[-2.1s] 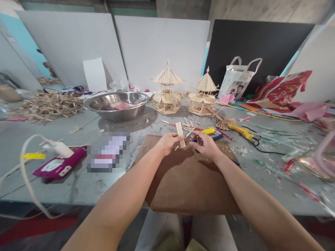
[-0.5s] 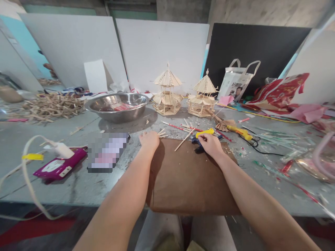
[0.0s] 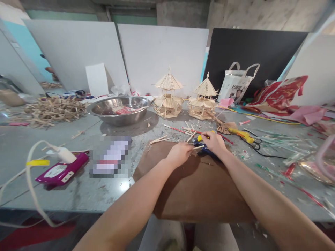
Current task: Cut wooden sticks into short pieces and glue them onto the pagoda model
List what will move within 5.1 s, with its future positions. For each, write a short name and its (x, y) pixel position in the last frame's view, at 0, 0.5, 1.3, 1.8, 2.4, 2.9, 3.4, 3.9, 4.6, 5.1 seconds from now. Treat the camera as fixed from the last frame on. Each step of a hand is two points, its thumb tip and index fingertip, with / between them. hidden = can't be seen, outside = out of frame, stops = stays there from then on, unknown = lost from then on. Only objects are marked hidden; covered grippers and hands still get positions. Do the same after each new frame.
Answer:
short wooden stick: (198, 148) (202, 155) (194, 145) (192, 144) (188, 141) (193, 146) (194, 151) (195, 153) (196, 153) (194, 151)
medium wooden stick: hidden hidden hidden hidden (208, 129) (196, 149) (196, 149) (197, 151) (198, 152) (195, 148)
left hand: (193, 151)/(194, 152) (199, 158)/(198, 158) (193, 152)/(191, 157) (192, 151)/(192, 154) (191, 144)/(189, 152) (199, 153)/(196, 157) (200, 157)/(196, 162) (199, 160)/(195, 164) (202, 159)/(198, 162) (200, 155)/(198, 160)
right hand: (203, 136)/(201, 136) (192, 127)/(192, 128) (195, 124)/(194, 125) (195, 126)/(196, 126) (217, 122)/(216, 123) (196, 140)/(195, 136) (194, 148)/(193, 148) (196, 152)/(194, 154) (197, 153)/(196, 155) (208, 141)/(203, 140)

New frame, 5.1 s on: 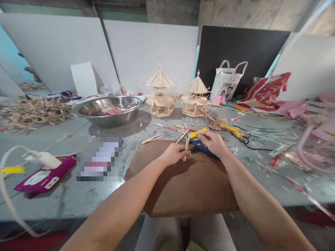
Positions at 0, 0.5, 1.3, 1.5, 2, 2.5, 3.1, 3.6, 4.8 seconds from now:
blue pipe cutter: (203, 147) (203, 146) (203, 139) (208, 126) (204, 129) (205, 129) (191, 136) stops
short wooden stick: (186, 149) (182, 145) (179, 142) (179, 142) (180, 144) (185, 147) (176, 141) hidden hidden
medium wooden stick: (187, 146) (183, 143) (178, 140) (178, 139) (180, 141) (185, 144) (178, 138) (178, 140) (180, 138)
left hand: (191, 153)/(190, 157) (187, 148)/(186, 152) (184, 143)/(184, 144) (185, 141)/(183, 142) (187, 145)/(185, 145) (191, 148)/(191, 150) (175, 140)/(174, 143) (173, 144)/(174, 144) (177, 143)/(178, 143)
right hand: (199, 138)/(195, 137) (205, 154)/(207, 145) (209, 144)/(211, 144) (213, 135)/(214, 132) (203, 140)/(204, 139) (201, 144)/(198, 141) (198, 147)/(195, 134) (195, 149)/(193, 136) (194, 148)/(196, 142)

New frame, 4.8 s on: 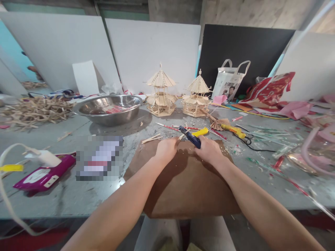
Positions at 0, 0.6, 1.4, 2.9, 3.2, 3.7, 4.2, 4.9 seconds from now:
blue pipe cutter: (191, 137) (194, 136) (195, 135) (191, 139) (190, 139) (189, 139) (195, 152) (193, 152)
left hand: (177, 143)/(178, 143) (180, 137)/(179, 140) (158, 139)/(159, 142) (183, 138)/(187, 139) (183, 137)/(186, 139) (180, 138)/(182, 141) (179, 146)/(178, 145) (180, 148)/(178, 147)
right hand: (195, 148)/(197, 142) (197, 145)/(196, 138) (198, 145)/(199, 137) (195, 148)/(193, 138) (194, 149)/(194, 141) (194, 149)/(195, 144) (188, 139)/(195, 155) (188, 140)/(195, 158)

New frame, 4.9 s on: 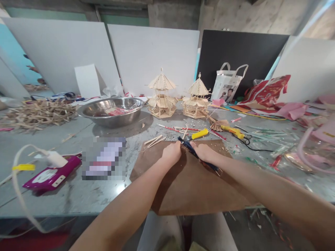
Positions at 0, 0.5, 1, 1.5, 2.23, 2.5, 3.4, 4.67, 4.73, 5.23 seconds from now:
blue pipe cutter: (195, 152) (200, 136) (205, 135) (205, 136) (204, 137) (204, 137) (225, 109) (233, 84) (234, 84) (211, 128)
long wooden stick: (185, 135) (185, 135) (185, 135) (183, 139) (173, 139) stops
left hand: (181, 148)/(180, 148) (169, 140)/(167, 143) (163, 142)/(163, 142) (182, 148)/(178, 146) (159, 146)/(161, 147) (162, 143)/(164, 141) (208, 131)/(225, 139) unknown
right hand: (189, 141)/(196, 158) (196, 134)/(195, 142) (206, 132)/(199, 136) (205, 132)/(197, 135) (205, 133)/(196, 136) (205, 133)/(196, 137) (240, 105)/(230, 101) (248, 73)/(231, 72) (248, 72)/(231, 71) (215, 124)/(207, 124)

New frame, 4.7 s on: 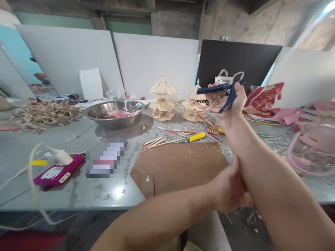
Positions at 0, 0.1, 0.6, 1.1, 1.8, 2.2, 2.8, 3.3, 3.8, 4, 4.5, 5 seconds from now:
blue pipe cutter: (225, 93) (227, 93) (207, 132) (201, 138) (207, 135) (207, 137) (206, 137) (206, 135) (204, 135) (204, 135) (197, 136) (193, 140)
long wooden stick: (171, 142) (171, 142) (171, 142) (178, 136) (169, 134) (168, 139) (185, 136) (185, 133) (182, 131) (182, 131) (184, 132) (183, 135)
right hand: (238, 84)/(224, 82) (238, 84)/(224, 82) (211, 128)/(203, 127) (202, 136)/(195, 136) (206, 135)/(202, 133) (206, 136)/(201, 134) (204, 136)/(199, 136) (200, 138)/(199, 136) (198, 140)/(197, 138) (198, 140)/(197, 138) (196, 143)/(196, 134) (196, 148)/(193, 135)

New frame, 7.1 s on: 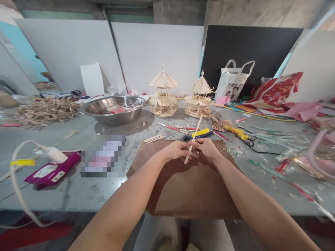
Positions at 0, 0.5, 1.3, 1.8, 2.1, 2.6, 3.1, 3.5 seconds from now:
blue pipe cutter: (201, 142) (201, 142) (201, 142) (197, 140) (197, 141) (208, 122) (206, 128) (212, 129)
long wooden stick: (193, 139) (195, 133) (192, 132) (181, 128) (180, 128) (178, 126) (180, 127) (187, 131)
left hand: (195, 154)/(195, 156) (192, 148)/(193, 150) (191, 147)/(192, 150) (183, 140)/(182, 145) (182, 140)/(182, 144) (183, 139)/(182, 142) (182, 139)/(181, 143) (188, 144)/(188, 148)
right hand: (191, 143)/(189, 146) (190, 142)/(188, 143) (189, 142)/(186, 142) (198, 144)/(205, 140) (199, 148)/(204, 144) (208, 131)/(209, 128) (203, 136)/(203, 137) (204, 140)/(200, 137)

